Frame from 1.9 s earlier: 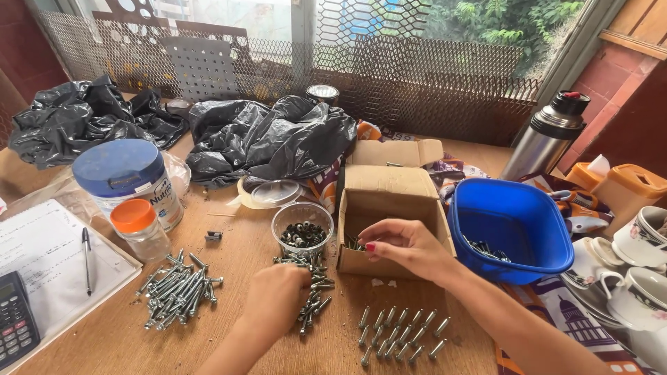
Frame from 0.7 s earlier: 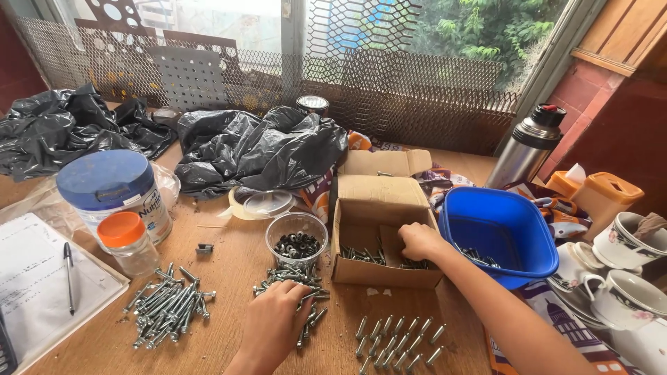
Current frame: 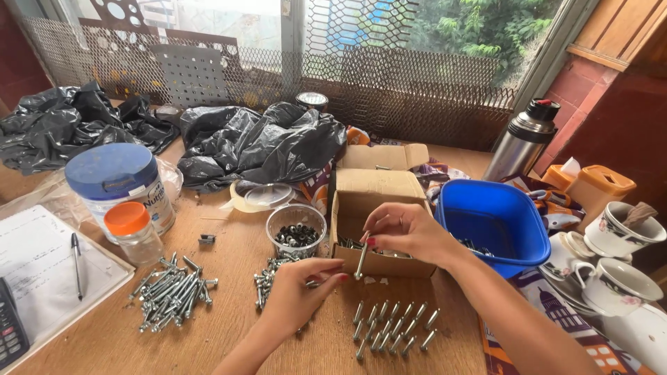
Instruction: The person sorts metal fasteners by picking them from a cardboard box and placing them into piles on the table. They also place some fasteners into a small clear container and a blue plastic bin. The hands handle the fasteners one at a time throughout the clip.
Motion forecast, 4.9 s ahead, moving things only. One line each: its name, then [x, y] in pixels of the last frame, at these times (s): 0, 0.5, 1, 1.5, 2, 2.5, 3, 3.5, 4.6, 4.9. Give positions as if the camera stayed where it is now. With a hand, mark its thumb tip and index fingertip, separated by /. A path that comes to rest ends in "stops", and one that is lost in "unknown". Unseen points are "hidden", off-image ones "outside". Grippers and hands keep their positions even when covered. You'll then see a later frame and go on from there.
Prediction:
long silver bolt: [362, 260] [349, 310] [346, 310] [347, 310] [344, 314] stops
short silver bolt: hidden hidden hidden hidden hidden hidden hidden hidden [377, 223] [367, 233]
left hand: [345, 282]/[346, 262] [348, 321]/[353, 314] [341, 319]/[347, 312] [343, 317]/[347, 311] [330, 271]/[330, 262] [388, 246]/[384, 219] [364, 227]/[366, 227] [360, 226]/[365, 232] [367, 222]/[367, 222] [361, 224]/[361, 223]
right hand: [369, 241]/[366, 232] [399, 278]/[392, 270] [407, 278]/[399, 273] [410, 277]/[402, 270] [445, 236]/[440, 221] [452, 233]/[448, 213] [448, 218]/[447, 202] [452, 220]/[448, 207] [445, 229]/[438, 218] [415, 242]/[410, 233]

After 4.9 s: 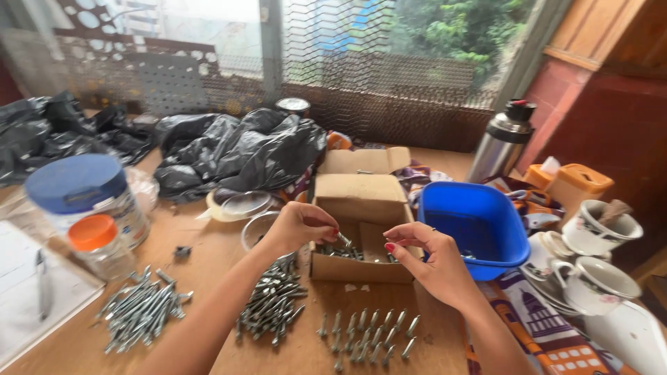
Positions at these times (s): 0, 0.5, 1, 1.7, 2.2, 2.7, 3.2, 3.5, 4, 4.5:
short silver bolt: [344, 240] [256, 265] [256, 272] hidden hidden hidden hidden hidden hidden hidden
silver bolt: hidden hidden hidden hidden [367, 253] [327, 267] [287, 256] [182, 277] hidden hidden
left hand: [338, 231]/[338, 230] [273, 263]/[278, 254] [272, 268]/[274, 263] [292, 275]/[291, 259] [293, 277]/[294, 261] [306, 278]/[307, 267] [283, 271]/[286, 258] [180, 289]/[182, 276] [128, 307]/[134, 302] [223, 276]/[224, 268]
right hand: [390, 248]/[386, 238] [380, 256]/[375, 245] [387, 245]/[384, 232] [381, 267]/[376, 263] [372, 254]/[368, 251] [328, 261]/[325, 246] [314, 259]/[312, 249] [385, 257]/[382, 246] [387, 262]/[381, 262] [382, 241]/[374, 240]

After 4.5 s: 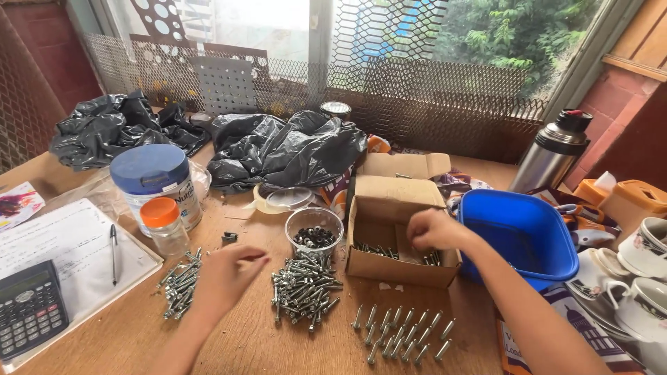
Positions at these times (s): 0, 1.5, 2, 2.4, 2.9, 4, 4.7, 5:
silver bolt: hidden hidden hidden [404, 243] [329, 263] hidden hidden hidden
short silver bolt: hidden hidden hidden hidden hidden hidden [387, 240] [342, 256]
left hand: [269, 261]/[270, 254] [273, 269]/[272, 267] [271, 279]/[272, 278] [280, 256]/[281, 254] [328, 277]/[328, 257] [194, 260]/[197, 262] [267, 243]/[268, 239] [324, 278]/[324, 259]
right hand: [419, 243]/[411, 241] [422, 253]/[421, 245] [429, 256]/[423, 247] [410, 230]/[401, 221] [338, 263]/[332, 257] [433, 252]/[430, 246] [391, 234]/[391, 225] [347, 253]/[343, 250]

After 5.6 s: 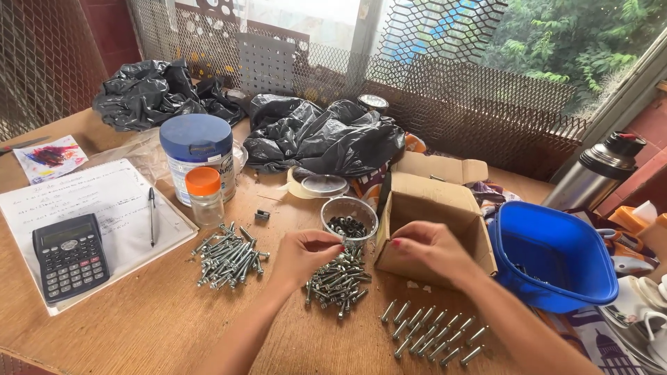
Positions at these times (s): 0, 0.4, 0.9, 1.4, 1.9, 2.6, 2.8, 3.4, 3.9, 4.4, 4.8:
silver bolt: hidden hidden hidden hidden [434, 238] [358, 259] [318, 240] hidden hidden hidden hidden
short silver bolt: hidden hidden hidden hidden hidden hidden hidden hidden [422, 227] [366, 255] [353, 251]
left hand: [342, 252]/[342, 242] [311, 259]/[301, 258] [294, 259]/[291, 264] [303, 248]/[297, 244] [320, 239]/[318, 235] [352, 274]/[357, 257] [315, 253]/[318, 239] [224, 238]/[227, 241] [265, 227]/[266, 227] [361, 263]/[359, 248] [354, 256]/[350, 244]
right hand: [396, 246]/[392, 237] [455, 245]/[453, 240] [441, 262]/[437, 257] [447, 276]/[439, 269] [448, 241]/[436, 231] [369, 252]/[362, 231] [414, 234]/[409, 225] [420, 265]/[416, 253] [428, 232]/[419, 209] [372, 267]/[367, 239] [367, 268]/[366, 240]

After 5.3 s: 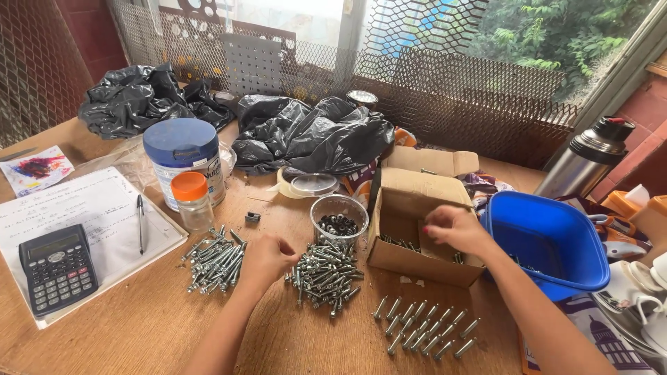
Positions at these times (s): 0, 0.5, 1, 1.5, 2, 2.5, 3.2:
silver bolt: hidden hidden hidden [425, 230] [365, 258] [346, 252] [334, 240]
left hand: [299, 260]/[297, 262] [295, 269]/[293, 268] [299, 262]/[291, 266] [315, 245]/[313, 244] [348, 260]/[352, 255] [342, 271]/[344, 260] [333, 255]/[335, 244]
right hand: [426, 231]/[425, 219] [437, 272]/[430, 263] [453, 270]/[438, 272] [430, 229]/[424, 216] [380, 245]/[371, 237] [353, 248]/[342, 236] [378, 249]/[370, 241]

